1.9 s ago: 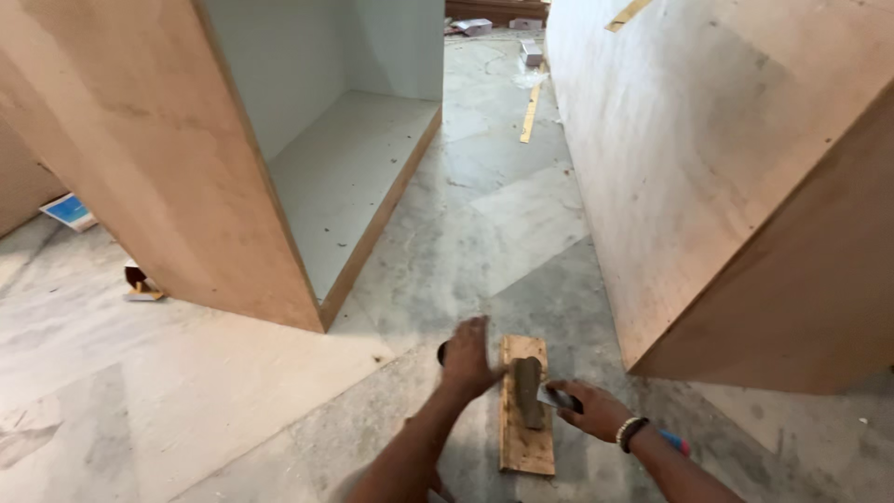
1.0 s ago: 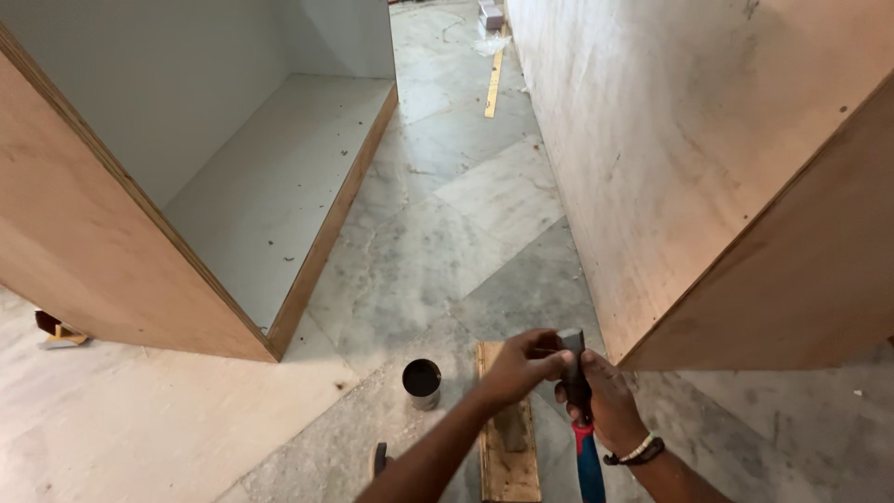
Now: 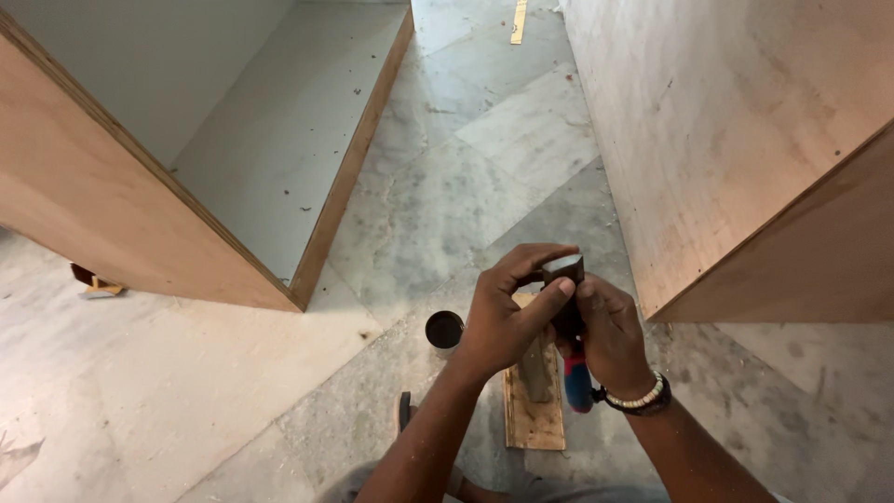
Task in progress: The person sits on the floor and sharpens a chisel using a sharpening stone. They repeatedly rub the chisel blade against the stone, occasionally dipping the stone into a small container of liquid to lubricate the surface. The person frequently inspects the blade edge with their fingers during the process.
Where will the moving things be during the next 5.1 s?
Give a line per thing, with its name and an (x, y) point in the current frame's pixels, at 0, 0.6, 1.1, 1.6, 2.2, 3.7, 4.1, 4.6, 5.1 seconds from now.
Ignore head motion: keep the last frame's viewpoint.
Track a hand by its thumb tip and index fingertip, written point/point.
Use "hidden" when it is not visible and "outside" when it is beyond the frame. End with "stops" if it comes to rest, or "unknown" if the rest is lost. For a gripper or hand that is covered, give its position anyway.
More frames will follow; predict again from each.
left hand: (567, 284)/(572, 251) (573, 309)/(595, 273) (573, 310)/(596, 273) (574, 305)/(591, 268) (571, 303)/(588, 270) (567, 291)/(573, 275) (569, 286)/(569, 279) stops
right hand: (591, 284)/(553, 304) (596, 303)/(562, 323) (597, 308)/(560, 327) (594, 304)/(562, 325) (591, 305)/(561, 326) (584, 298)/(555, 320) (576, 299)/(546, 320) stops

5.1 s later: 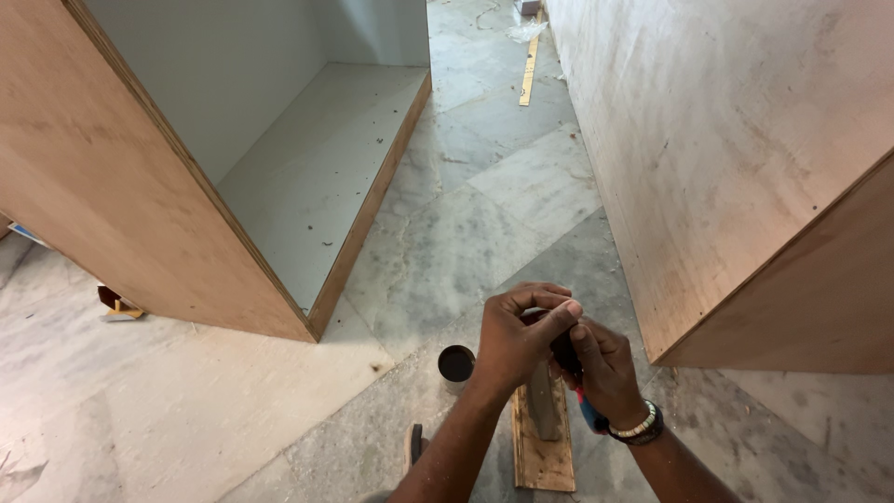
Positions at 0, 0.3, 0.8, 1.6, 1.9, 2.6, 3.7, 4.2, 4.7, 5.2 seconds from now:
chisel with blue and red handle: (578, 373) (581, 370) (586, 367) (578, 367) (573, 372) (522, 334) (537, 355) (567, 378) (569, 373) (570, 371)
left hand: (575, 306)/(572, 307) (568, 303)/(567, 305) (549, 291)/(552, 296) (531, 285)/(534, 270) (561, 304)/(565, 312) (522, 287)/(536, 292) (549, 294)/(560, 303) (558, 299)/(572, 310) (561, 310)/(564, 303) (560, 309)/(563, 299)
right hand: (582, 330)/(552, 346) (588, 325)/(556, 341) (604, 313)/(567, 323) (591, 303)/(561, 320) (582, 306)/(554, 324) (685, 307)/(663, 285) (537, 385)/(536, 346) (583, 326)/(556, 347) (585, 324)/(544, 361) (585, 324)/(544, 360)

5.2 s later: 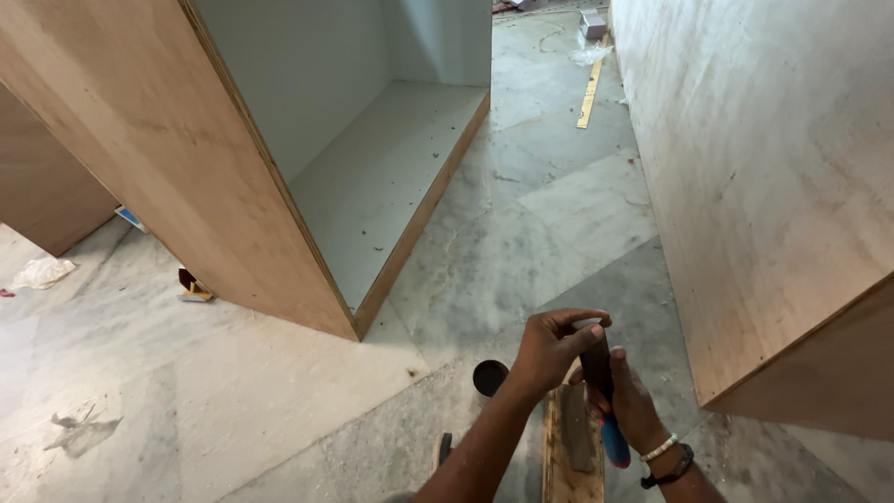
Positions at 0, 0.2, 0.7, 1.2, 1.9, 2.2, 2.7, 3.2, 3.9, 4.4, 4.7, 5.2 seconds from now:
chisel with blue and red handle: (603, 395) (603, 399) (601, 401) (596, 399) (599, 409) (602, 414) (606, 407) (605, 412) (606, 424) (607, 426) (606, 427) (607, 415)
left hand: (598, 330)/(602, 320) (598, 331)/(603, 320) (593, 327)/(598, 326) (597, 329)/(600, 330) (589, 328)/(589, 335) (582, 328)/(582, 339) (581, 324)/(594, 324) (592, 342)/(601, 331) (596, 355)/(604, 339) (592, 352)/(602, 338) (589, 350)/(598, 340) (562, 316)/(569, 320)
right hand: (623, 348)/(576, 381) (622, 350)/(575, 384) (617, 354)/(573, 388) (616, 355)/(577, 379) (609, 354)/(573, 380) (610, 352)/(567, 363) (627, 347)/(580, 361) (618, 349)/(586, 375) (612, 354)/(571, 386) (613, 357)/(570, 387) (610, 359)/(569, 391) (607, 351)/(565, 364)

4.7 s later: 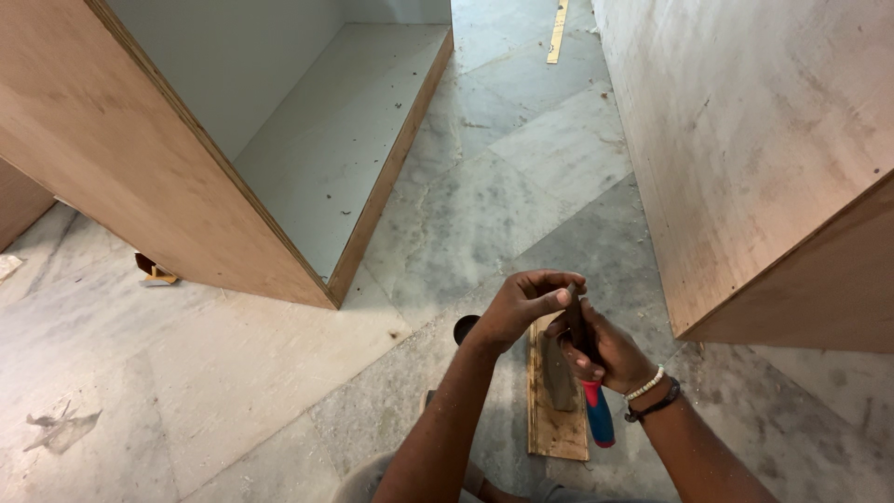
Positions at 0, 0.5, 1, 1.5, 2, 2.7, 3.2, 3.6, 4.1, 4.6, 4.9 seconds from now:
chisel with blue and red handle: (588, 367) (589, 356) (590, 344) (611, 346) (640, 391) (642, 364) (634, 382) (637, 383) (624, 360) (622, 375) (623, 360)
left hand: (567, 294)/(577, 283) (540, 262)/(549, 265) (560, 303)/(551, 311) (568, 390)/(533, 335) (553, 421)/(541, 339) (550, 444)/(552, 361) (556, 456)/(552, 370) (552, 461)/(551, 373) (560, 428)/(547, 352) (547, 451)/(544, 371) (547, 427)/(542, 353)
right hand: (591, 301)/(551, 336) (586, 293)/(546, 310) (600, 287)/(573, 287) (572, 325)/(579, 314) (572, 376)/(567, 349) (576, 372)/(567, 354) (574, 383)/(562, 368) (573, 386)/(562, 368) (568, 367)/(554, 358) (566, 392)/(557, 383) (561, 364)/(556, 350)

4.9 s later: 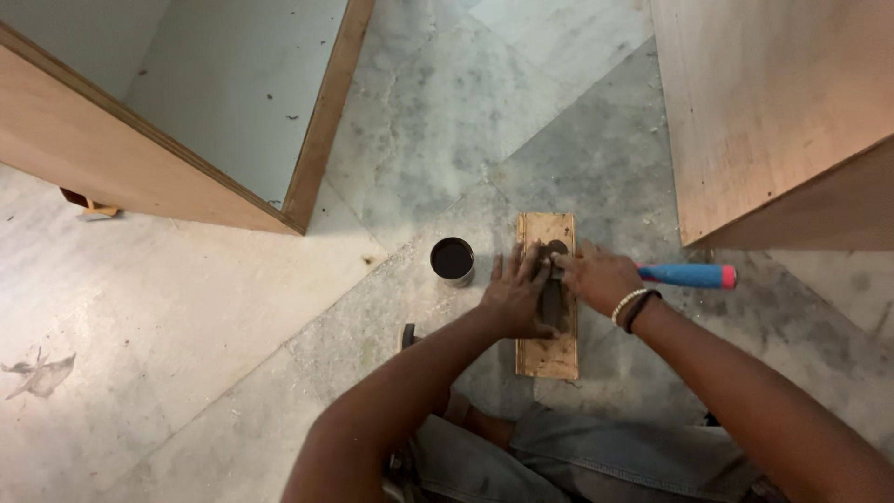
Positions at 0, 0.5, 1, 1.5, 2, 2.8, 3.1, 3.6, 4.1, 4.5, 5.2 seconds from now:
chisel with blue and red handle: (640, 271) (638, 267) (646, 306) (640, 280) (633, 245) (637, 238) (641, 285) (659, 336) (647, 315) (640, 304) (647, 335)
left hand: (551, 346)/(546, 266) (553, 356)/(551, 270) (545, 387)/(546, 302) (564, 337)/(546, 268) (558, 309)/(540, 239) (573, 268)/(526, 201) (586, 311)/(516, 250) (578, 355)/(499, 305) (577, 344)/(505, 304) stops
right hand: (568, 277)/(563, 261) (569, 283)/(569, 284) (567, 308)/(556, 288) (562, 283)/(558, 265) (556, 256)/(549, 232) (569, 224)/(569, 200) (576, 245)/(579, 223) (573, 326)/(562, 298) (562, 317)/(551, 293) (558, 309)/(547, 289) (560, 337)/(549, 316)

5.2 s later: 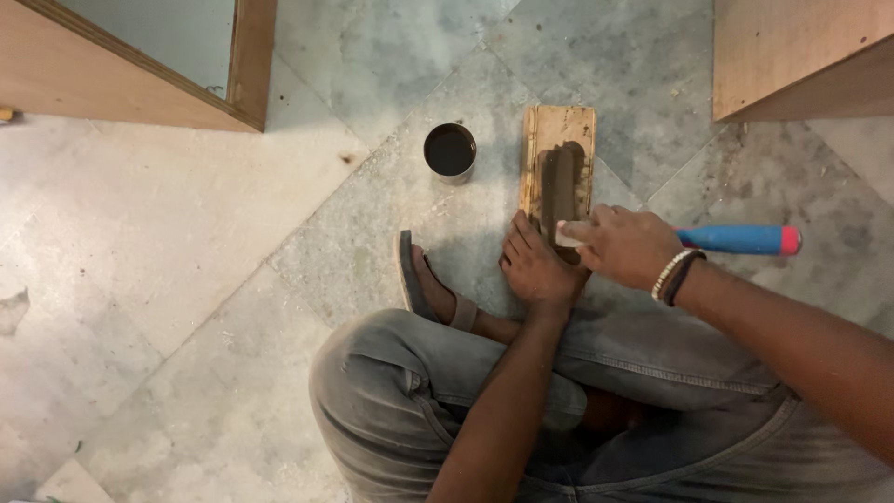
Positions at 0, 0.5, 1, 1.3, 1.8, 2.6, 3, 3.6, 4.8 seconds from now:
chisel with blue and red handle: (677, 238) (673, 204) (666, 167) (647, 212) (671, 198) (713, 173) (710, 159) (700, 225) (657, 263)
left hand: (590, 249)/(517, 210) (589, 254)/(515, 212) (579, 251)/(510, 208) (569, 254)/(497, 212) (457, 239)/(421, 239) (623, 259)/(553, 216) (611, 252)/(535, 207) (610, 248)/(534, 205) (633, 174)/(614, 143)
right hand: (580, 245)/(566, 222) (576, 206)/(569, 188) (572, 182)/(560, 156) (558, 209)/(545, 185) (539, 265)/(526, 251) (624, 178)/(612, 158) (610, 171)/(596, 145) (604, 234)/(588, 215) (687, 168)/(628, 183)

